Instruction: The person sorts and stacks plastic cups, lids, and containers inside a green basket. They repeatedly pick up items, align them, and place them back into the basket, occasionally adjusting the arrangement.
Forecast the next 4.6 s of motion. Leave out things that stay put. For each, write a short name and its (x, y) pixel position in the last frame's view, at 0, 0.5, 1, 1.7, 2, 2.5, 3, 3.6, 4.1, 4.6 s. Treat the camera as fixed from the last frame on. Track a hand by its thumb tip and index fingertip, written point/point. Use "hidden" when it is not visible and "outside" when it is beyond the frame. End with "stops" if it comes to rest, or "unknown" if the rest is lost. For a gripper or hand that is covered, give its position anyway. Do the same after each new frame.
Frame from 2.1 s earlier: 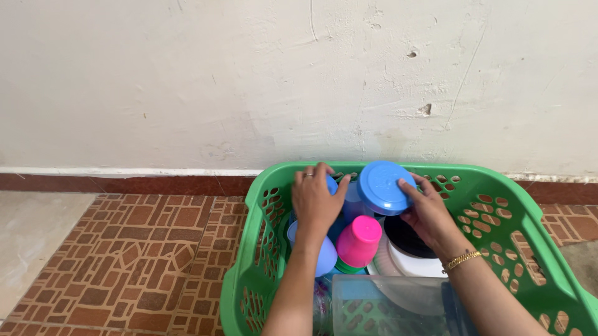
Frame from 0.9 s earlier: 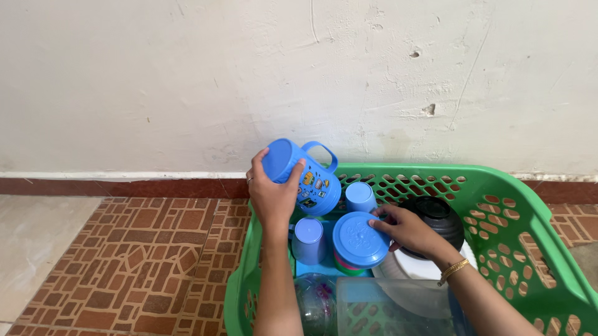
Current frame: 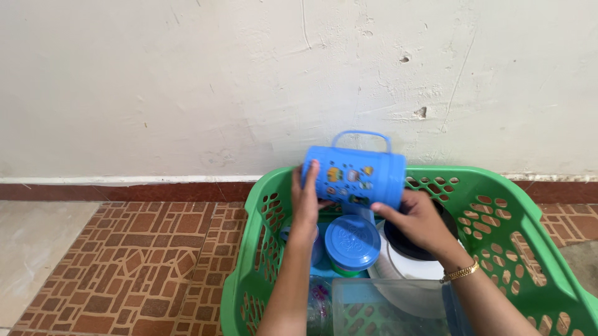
large blue mug with cartoon prints: (354, 177) (360, 196) (373, 204) (368, 204) (383, 197) (367, 192) (372, 208) stops
left hand: (313, 164)/(312, 164) (319, 168)/(321, 173) (321, 171)/(338, 162) (329, 173)/(324, 166) (352, 200)/(343, 152) (333, 174)/(329, 169) (345, 184)/(331, 177) (340, 181)/(331, 184) (341, 183)/(337, 193) (334, 181)/(339, 178)
right hand: (374, 207)/(369, 202) (373, 231)/(370, 207) (409, 190)/(386, 189) (390, 209)/(376, 197) (432, 176)/(399, 180) (378, 218)/(371, 203) (410, 181)/(388, 186) (411, 183)/(386, 185) (411, 182)/(390, 192) (414, 185)/(397, 192)

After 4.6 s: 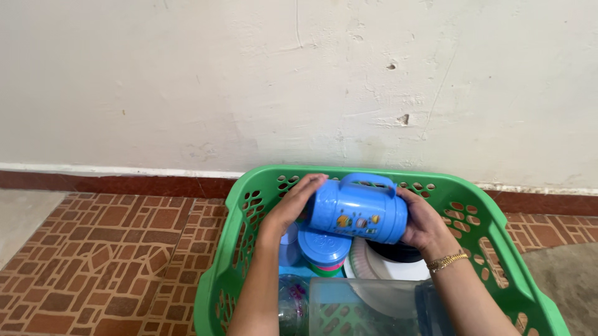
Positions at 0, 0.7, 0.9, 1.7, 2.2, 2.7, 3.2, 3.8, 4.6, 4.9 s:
round blue lid: (324, 245) (324, 245) (324, 245) (326, 238) (330, 243) (347, 211) (341, 229) hidden hidden hidden
large blue mug with cartoon prints: (358, 211) (348, 186) (319, 175) (301, 188) (307, 202) (309, 198) (311, 200) (309, 215) (311, 226) (319, 209)
left hand: (321, 180)/(325, 178) (332, 184)/(317, 147) (312, 176)/(289, 129) (321, 196)/(300, 153) (326, 209)/(304, 178) (328, 194)/(308, 174) (325, 200)/(317, 178) (325, 221)/(311, 184) (282, 224)/(288, 216) (277, 201)/(279, 202)
right hand: (395, 189)/(379, 194) (384, 189)/(370, 186) (371, 194)/(365, 199) (330, 269)/(322, 227) (334, 281)/(322, 221) (352, 212)/(354, 208) (337, 228)/(355, 230) (323, 249)/(338, 200) (318, 243)/(345, 185) (330, 212)/(355, 189)

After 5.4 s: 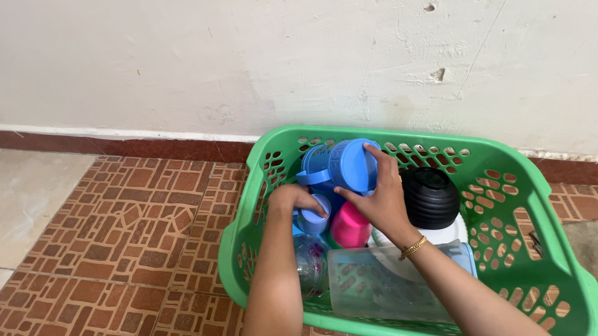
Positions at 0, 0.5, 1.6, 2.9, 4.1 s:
round blue lid: hidden hidden (350, 196) (356, 198) (412, 159)
large blue mug with cartoon prints: (339, 166) (337, 167) (293, 169) stops
lavender mug with handle: (314, 214) (310, 209) (337, 128) (334, 207) (324, 212)
left hand: (322, 217)/(310, 201) (324, 205)/(298, 196) (326, 120)/(318, 113) (354, 197)/(339, 176) (366, 191)/(362, 147)
right hand: (338, 192)/(368, 144) (336, 192)/(368, 153) (356, 171)/(393, 147) (374, 205)/(363, 191) (426, 162)/(442, 148)

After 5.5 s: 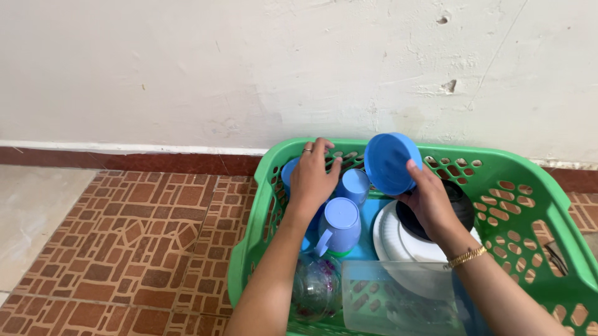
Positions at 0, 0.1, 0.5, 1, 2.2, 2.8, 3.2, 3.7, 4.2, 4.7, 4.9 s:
round blue lid: (392, 163) (383, 167) (343, 210) (334, 212) (398, 187) (376, 241) (382, 241) stops
large blue mug with cartoon prints: (292, 182) (300, 186) (311, 185) (312, 184) (314, 186) (309, 188) (314, 177) stops
light blue plastic cup: (354, 186) (354, 186) (354, 186) (354, 186) (354, 186) (354, 186) (360, 187) (348, 164) (359, 161) (334, 148) (362, 167)
light blue plastic cup: hidden hidden hidden hidden hidden hidden hidden hidden hidden (392, 153) (424, 149)
left hand: (339, 160)/(330, 148) (329, 156)/(319, 145) (319, 155)/(312, 146) (321, 161)/(314, 151) (326, 165)/(318, 156) (334, 166)/(324, 155) (366, 200)/(359, 169) (344, 154)/(330, 139) (349, 148)/(343, 135) (314, 131)/(312, 138) (359, 167)/(345, 146)
right hand: (412, 162)/(395, 159) (393, 175)/(384, 160) (354, 239)/(340, 210) (347, 242)/(334, 215) (401, 189)/(405, 177) (376, 231)/(378, 227) (385, 196)/(392, 189) (403, 176)/(403, 184) (392, 174)/(387, 173) (411, 166)/(413, 157) (434, 155)/(443, 155)

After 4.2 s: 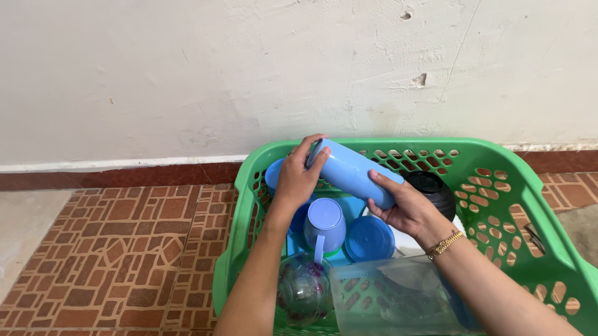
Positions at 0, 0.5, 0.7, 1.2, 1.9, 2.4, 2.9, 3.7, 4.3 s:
light blue plastic cup: (336, 163) (312, 152) (341, 169) (343, 186) (346, 206) hidden hidden hidden hidden
light blue plastic cup: hidden (370, 152) (401, 146) (382, 150) (336, 164) (351, 197) (347, 206) stops
light blue plastic cup: hidden hidden hidden hidden hidden (395, 152) (367, 168) (360, 177) (358, 184)
left hand: (328, 151)/(321, 138) (292, 136)/(292, 143) (340, 169)/(324, 149) (350, 206)/(348, 197) (329, 147)/(325, 154) (354, 202)/(346, 177) (358, 165)/(345, 148) (347, 158)/(333, 171) (341, 160)/(331, 185)
right hand: (372, 173)/(368, 172) (389, 164)/(391, 155) (411, 151)/(420, 151) (399, 156)/(400, 154) (379, 168)/(375, 164) (417, 149)/(409, 151) (390, 158)/(380, 164) (387, 162)/(375, 168) (383, 171)/(372, 178)

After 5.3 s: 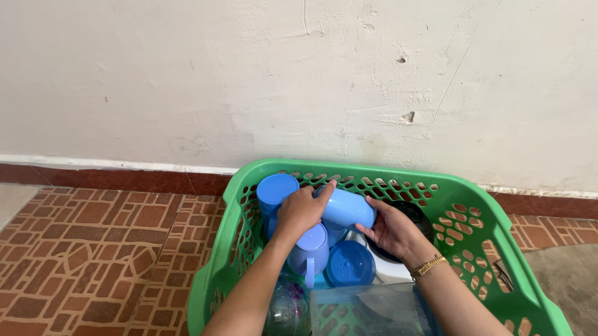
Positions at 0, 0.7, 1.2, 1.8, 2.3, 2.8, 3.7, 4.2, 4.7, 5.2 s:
lavender mug with handle: (308, 248) (308, 248) (308, 248) (308, 248) (308, 248) (308, 248) (308, 248) (312, 245) (316, 195) (356, 208)
light blue plastic cup: (347, 207) (346, 206) (348, 202) (348, 200) (321, 179) (346, 219) hidden hidden hidden hidden
light blue plastic cup: hidden hidden hidden hidden (387, 179) (374, 189) (351, 215) (342, 216) (346, 228) hidden
left hand: (333, 183)/(320, 206) (338, 183)/(317, 198) (343, 192)/(317, 182) (339, 182)/(322, 201) (314, 166)/(299, 178) (352, 225)/(344, 174) (358, 215)/(345, 187) (326, 259)/(320, 204) (313, 173)/(289, 171) (347, 217)/(344, 175)
right hand: (370, 197)/(360, 203) (371, 198)/(359, 203) (376, 192)/(365, 196) (378, 189)/(367, 192) (412, 183)/(404, 183) (397, 191)/(388, 182) (366, 208)/(362, 202) (340, 227)/(350, 195) (380, 195)/(360, 201) (371, 201)/(357, 189)

